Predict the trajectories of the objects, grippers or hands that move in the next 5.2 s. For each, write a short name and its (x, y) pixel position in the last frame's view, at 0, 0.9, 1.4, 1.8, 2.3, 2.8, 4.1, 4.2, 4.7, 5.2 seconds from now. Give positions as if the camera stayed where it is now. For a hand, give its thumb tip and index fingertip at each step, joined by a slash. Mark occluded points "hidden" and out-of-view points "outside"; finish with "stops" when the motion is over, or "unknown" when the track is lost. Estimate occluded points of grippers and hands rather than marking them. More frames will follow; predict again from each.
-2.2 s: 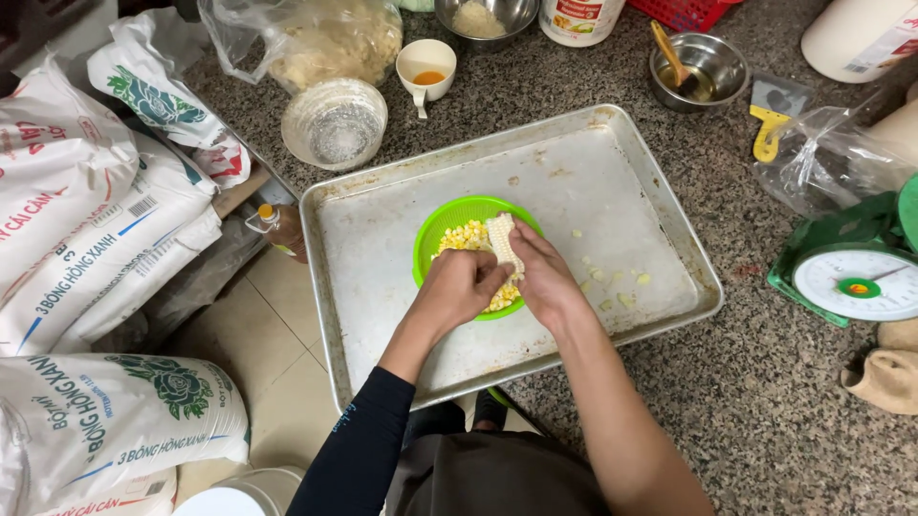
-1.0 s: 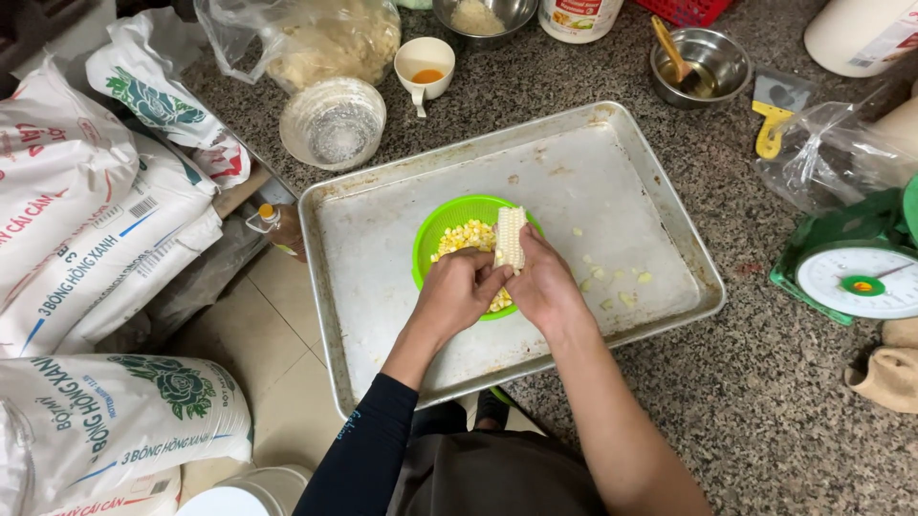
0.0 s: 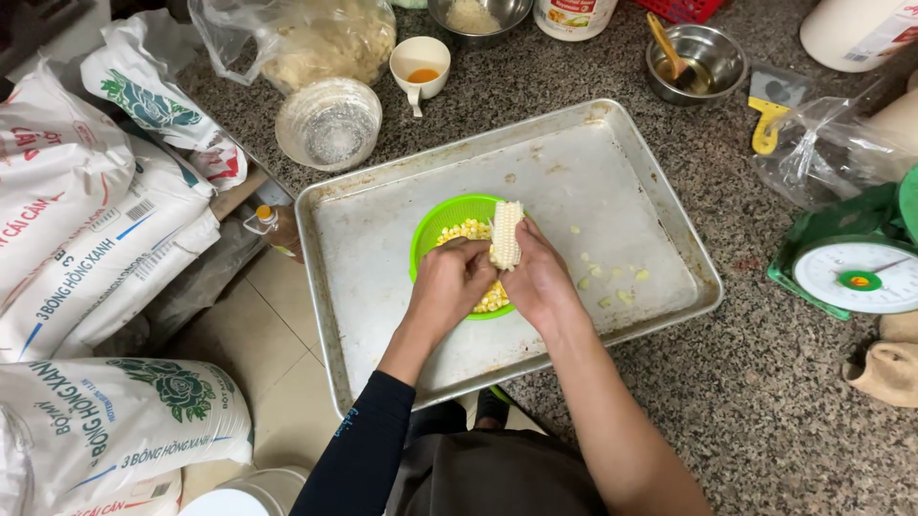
corn cob: (505, 235) (534, 236) (648, 293) (763, 510) outside outside hidden hidden hidden hidden
clear plastic bag: (833, 152) (833, 152) (833, 152) (833, 152) (833, 152) (833, 152) (833, 152) (833, 152) (833, 152) (801, 169)
left hand: (487, 266)/(487, 245) (470, 254)/(475, 239) (463, 251)/(472, 239) (583, 345)/(592, 334) (767, 499)/(774, 491) outside outside outside outside (795, 170)/(773, 154)
right hand: (521, 221)/(503, 209) (559, 219)/(512, 217) (675, 291)/(649, 275) outside/(755, 494) outside outside outside outside outside outside/(917, 233)

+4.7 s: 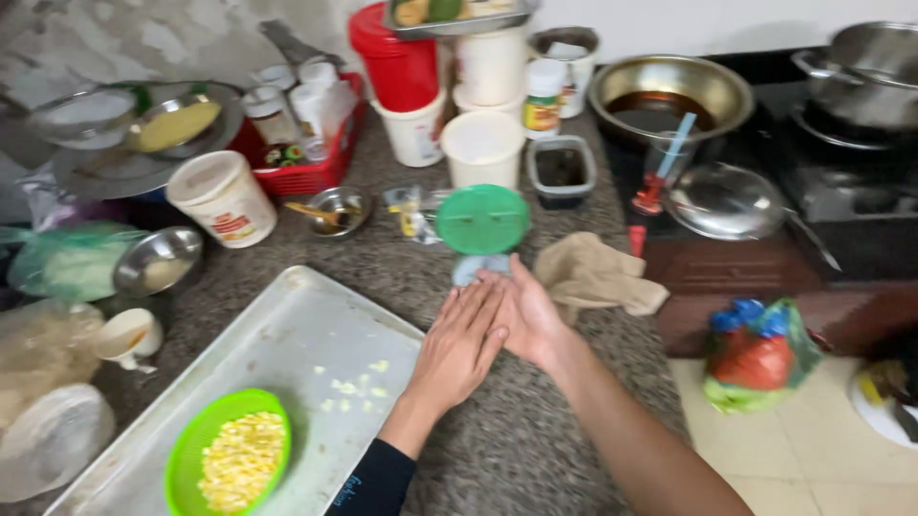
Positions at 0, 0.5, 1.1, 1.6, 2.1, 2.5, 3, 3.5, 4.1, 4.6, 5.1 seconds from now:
clear plastic bag: (423, 215) (433, 213) (393, 201) (309, 296) (462, 363) (472, 384) (470, 382) (447, 394) (441, 395) (454, 395) (451, 404)
left hand: (500, 328)/(494, 286) (417, 234)/(407, 230) (352, 191)/(354, 176) (221, 277)/(243, 251) (409, 373)/(408, 373) (488, 398)/(495, 381) (469, 399)/(478, 376) (411, 402)/(413, 369) (427, 397)/(428, 391) (431, 392)/(433, 388) (418, 391)/(422, 397)
right hand: (515, 257)/(471, 271) (464, 235)/(449, 241) (429, 251)/(422, 254) (379, 291)/(411, 289) (531, 341)/(545, 334) (537, 359)/(530, 361) (514, 376)/(511, 312) (504, 390)/(470, 330) (492, 401)/(463, 335) (499, 408)/(485, 342) (509, 410)/(491, 343)

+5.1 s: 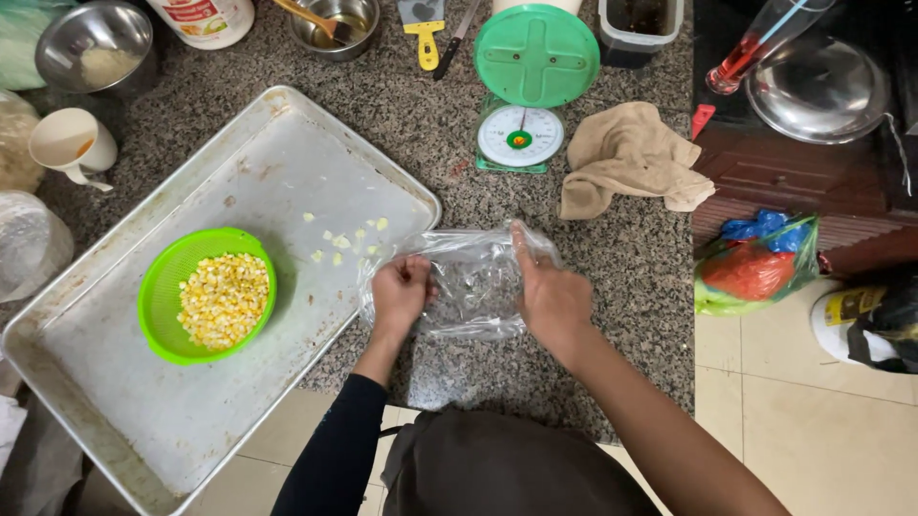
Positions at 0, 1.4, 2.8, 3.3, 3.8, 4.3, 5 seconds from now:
green plastic colander: (207, 295) (225, 300) (487, 221) (479, 217) (427, 177) (565, 148) (715, 263)
clear plastic bag: (463, 282) (369, 269) (495, 264) (489, 273) (486, 266) (502, 259) (502, 259)
left hand: (424, 260)/(426, 267) (210, 352)/(197, 364) (428, 255)/(451, 200) (414, 248)/(425, 195) (385, 230)/(366, 197) (495, 181)/(485, 140) (687, 276)/(666, 238)
right hand: (525, 297)/(520, 223) (422, 238)/(405, 174) (557, 261)/(569, 203) (536, 236)/(560, 180) (528, 235)/(529, 218) (658, 234)/(654, 204) (769, 315)/(766, 297)

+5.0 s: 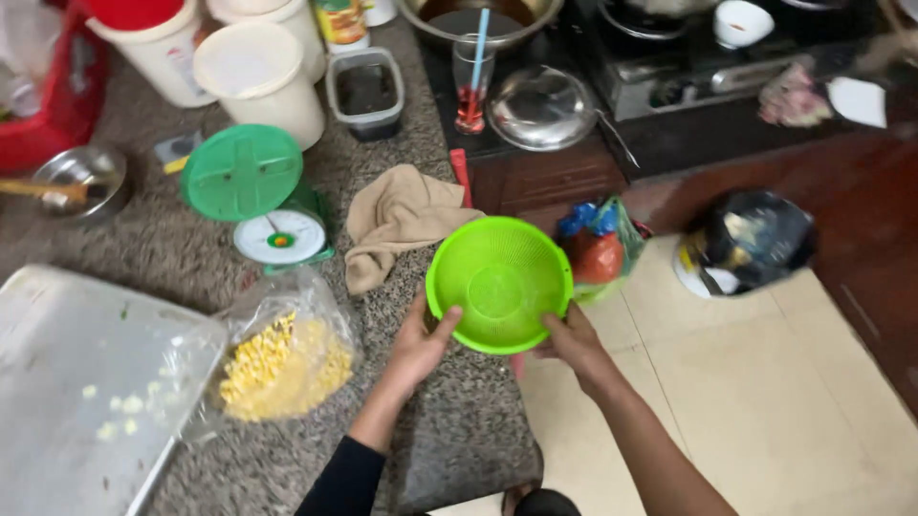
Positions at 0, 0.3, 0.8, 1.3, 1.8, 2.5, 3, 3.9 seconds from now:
green plastic colander: (499, 284) (447, 303) (436, 299) stops
clear plastic bag: (280, 358) (280, 358) (280, 358) (247, 358) (217, 351) (233, 396) (258, 385) (253, 400)
left hand: (455, 313)/(434, 283) (384, 366)/(360, 341) (194, 402)/(117, 406) (97, 326)/(125, 324) (175, 322)/(158, 270) (135, 361)/(141, 338) (198, 375)/(208, 365) (170, 375)/(175, 399)
right hand: (545, 315)/(546, 298) (497, 312)/(491, 305) (400, 289)/(407, 266) (290, 285)/(287, 292) (197, 320)/(192, 292) (197, 356)/(179, 328) (181, 326)/(162, 328) (266, 350)/(262, 331)

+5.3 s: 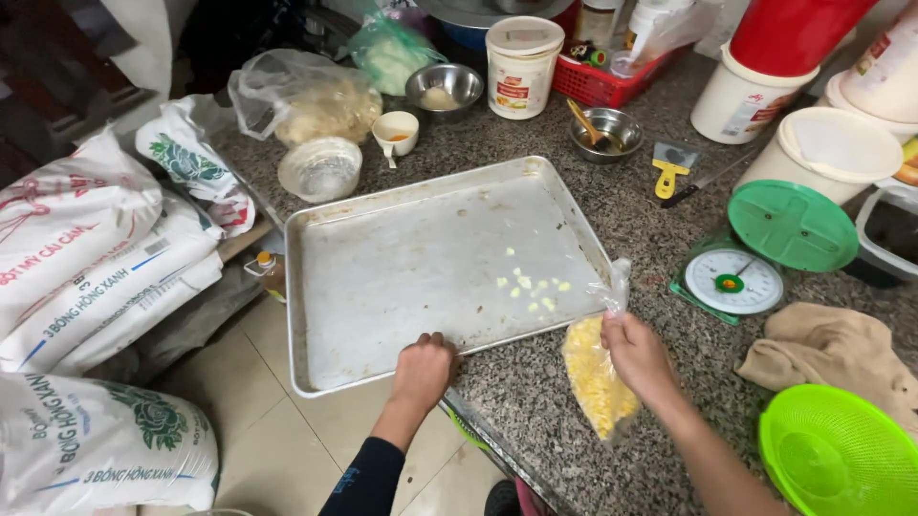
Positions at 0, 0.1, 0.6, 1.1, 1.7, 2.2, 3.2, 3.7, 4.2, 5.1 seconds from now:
green plastic colander: (843, 456) (843, 456) (843, 456) (843, 456) (843, 456) (843, 456) (843, 456) (847, 465) outside hidden
clear plastic bag: (600, 364) (600, 367) (637, 426) (607, 421) (627, 431) outside outside outside outside hidden
large metal baking tray: (445, 269) (447, 271) (454, 349) (451, 329) (447, 319) (463, 308) (542, 314) (542, 314) hidden hidden
left hand: (459, 360)/(445, 358) (451, 358)/(448, 362) (522, 432)/(513, 418) (352, 454)/(351, 456) (370, 423)/(383, 426) (371, 398)/(329, 374) outside outside/(867, 509) outside unknown
right hand: (608, 315)/(605, 334) (613, 319)/(610, 339) (662, 381)/(646, 398) (644, 371)/(624, 392) (665, 381)/(640, 398) (717, 464)/(678, 469) outside outside unknown

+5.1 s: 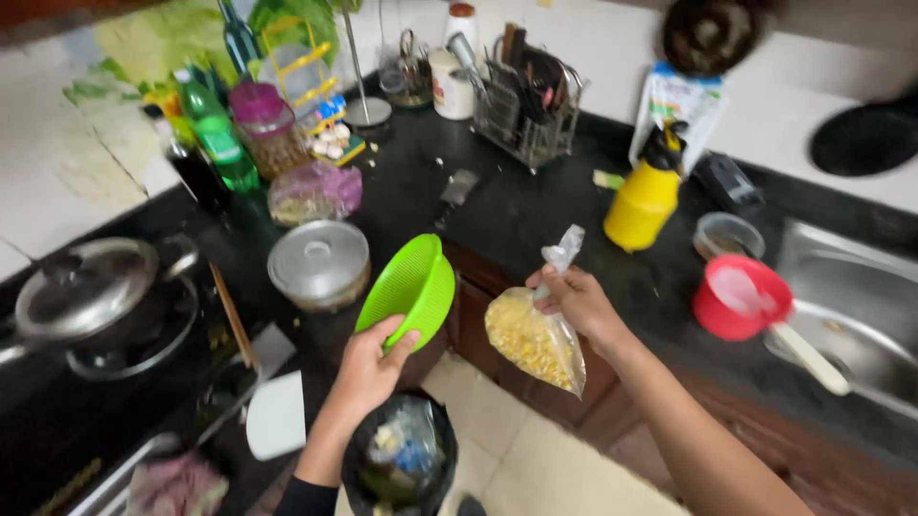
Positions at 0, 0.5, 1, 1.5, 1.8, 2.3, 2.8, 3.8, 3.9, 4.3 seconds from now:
green plastic colander: (407, 294) (407, 210) (406, 193) (401, 200) (401, 207) (401, 207) hidden hidden hidden hidden
clear plastic bag: (536, 331) (466, 197) (413, 169) (413, 169) (413, 169) (413, 169) hidden hidden hidden hidden
left hand: (416, 334)/(410, 319) (423, 235)/(421, 229) (434, 213)/(429, 209) (427, 231)/(421, 218) (488, 214)/(478, 192) (717, 325)/(713, 332) (812, 305)/(779, 305) outside outside outside
right hand: (548, 267)/(534, 285) (460, 147)/(451, 165) (416, 149)/(414, 152) (462, 135)/(461, 128) (523, 144)/(516, 140) (775, 230)/(762, 228) outside outside outside outside

